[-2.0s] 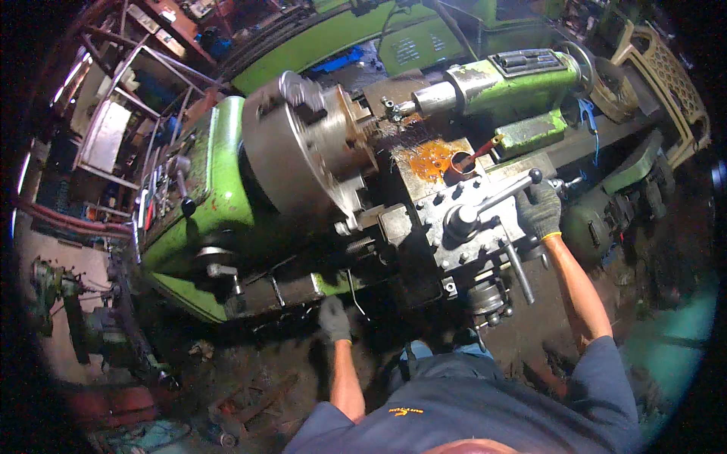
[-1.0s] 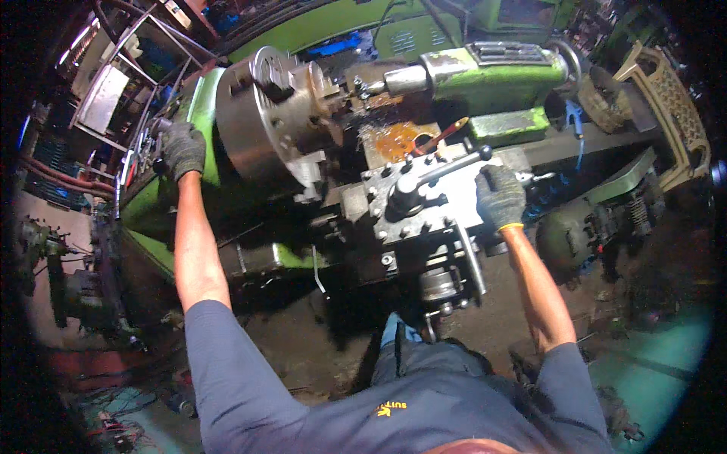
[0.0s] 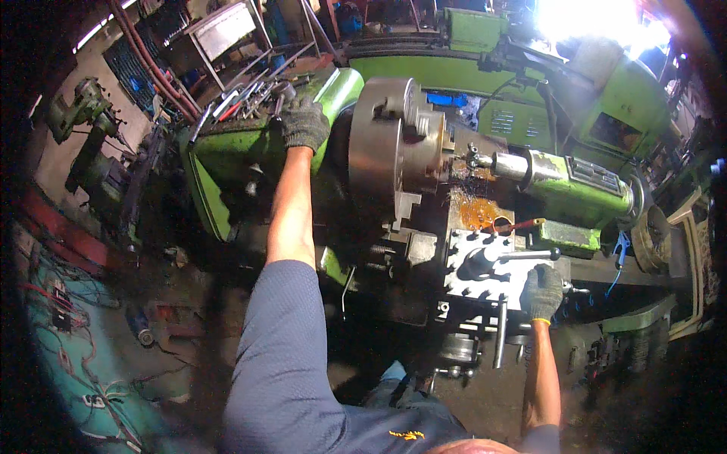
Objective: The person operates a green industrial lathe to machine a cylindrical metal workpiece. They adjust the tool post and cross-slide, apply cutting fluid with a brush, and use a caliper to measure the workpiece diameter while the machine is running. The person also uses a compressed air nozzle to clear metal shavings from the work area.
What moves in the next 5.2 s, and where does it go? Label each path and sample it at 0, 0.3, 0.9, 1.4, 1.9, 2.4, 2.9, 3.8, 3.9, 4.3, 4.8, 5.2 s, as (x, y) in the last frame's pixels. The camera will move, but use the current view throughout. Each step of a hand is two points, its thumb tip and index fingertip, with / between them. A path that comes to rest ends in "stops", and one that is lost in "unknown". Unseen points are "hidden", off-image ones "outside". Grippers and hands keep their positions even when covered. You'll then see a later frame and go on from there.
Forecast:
gear lever with black knob: (282, 106) (281, 108) (280, 109) (259, 109) (288, 103) (280, 103) (281, 103) (281, 105) (271, 105) (282, 102) stops
left hand: (321, 115)/(318, 112) (320, 116)/(315, 113) (313, 159)/(311, 153) (275, 109)/(282, 114) (287, 107)/(292, 114) (286, 106)/(289, 116) (285, 107)/(289, 115) (283, 109)/(286, 114) (282, 113)/(284, 114) (284, 111)/(289, 113) stops

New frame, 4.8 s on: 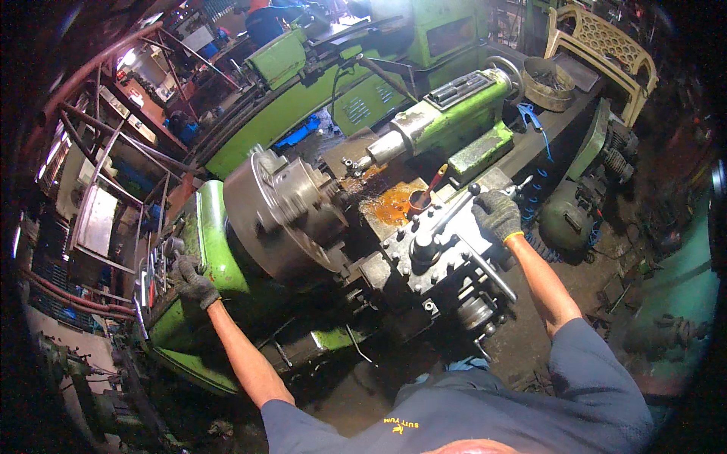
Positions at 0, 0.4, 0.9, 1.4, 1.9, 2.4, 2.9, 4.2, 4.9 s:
gear lever with black knob: (179, 260) (178, 260) (178, 261) (177, 259) (175, 261) (176, 261) (180, 258) (172, 262) (197, 248)
left hand: (182, 259)/(191, 263) (181, 260)/(191, 263) (181, 259)/(187, 259) (181, 258)/(192, 263) (180, 261)/(189, 263) (179, 261)/(191, 263) (182, 257)/(195, 261) (181, 266)/(178, 260) (475, 180)/(467, 177)
right hand: (477, 208)/(480, 203) (477, 208)/(479, 203) (477, 208)/(479, 202) (477, 208)/(480, 202) (476, 208)/(479, 203) (477, 208)/(479, 203) (479, 207)/(481, 203) (472, 209)/(477, 206) (505, 172)/(503, 164)

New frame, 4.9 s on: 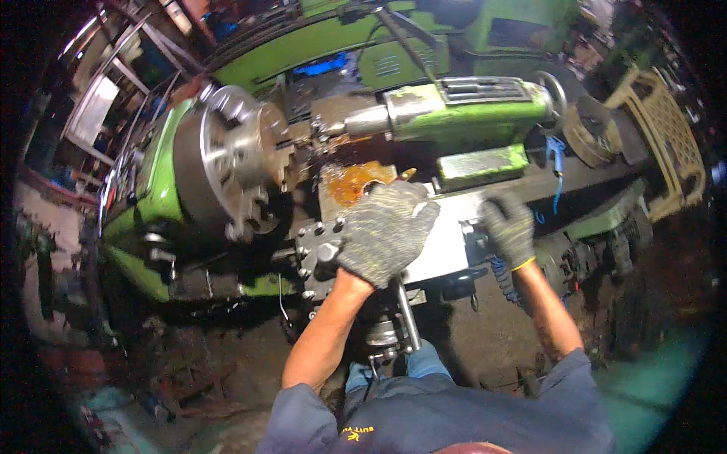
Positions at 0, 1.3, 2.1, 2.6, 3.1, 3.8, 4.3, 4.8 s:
left hand: (428, 209)/(422, 199) (436, 228)/(419, 232) (428, 236)/(418, 231) (423, 241)/(421, 229) (418, 238)/(414, 231) (404, 231)/(398, 230) (394, 229)/(386, 232) (379, 219)/(370, 229)
right hand: (485, 207)/(487, 197) (563, 94)/(570, 88) (558, 93)/(565, 92) (558, 99)/(568, 93) (557, 93)/(562, 93) (566, 98)/(575, 91) (571, 125)/(570, 121) (546, 165)/(547, 165)

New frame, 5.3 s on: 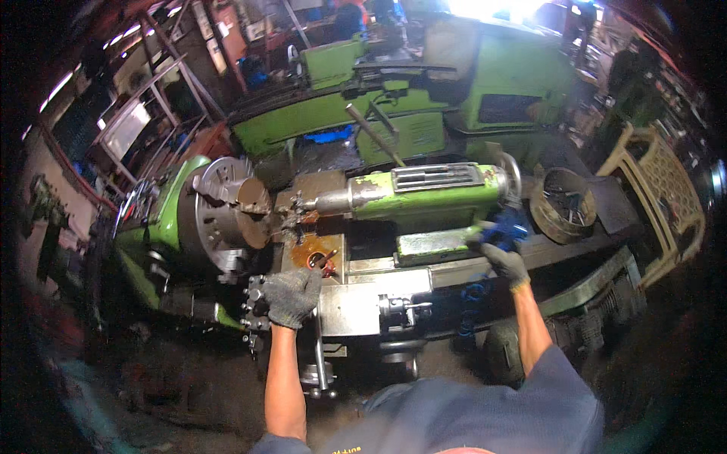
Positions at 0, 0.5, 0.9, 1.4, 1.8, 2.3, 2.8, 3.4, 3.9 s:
blue air blow gun: (503, 232) (357, 220) (336, 227) (315, 220) (318, 219) (316, 212) (300, 216) (306, 215) (308, 212)
right hand: (483, 249)/(481, 225) (363, 245)/(368, 232) (354, 245)/(364, 233) (333, 237)/(340, 225) (338, 238)/(346, 225) (326, 234)/(330, 219) (309, 238)/(312, 220) (311, 237)/(313, 221) (312, 235)/(327, 232)

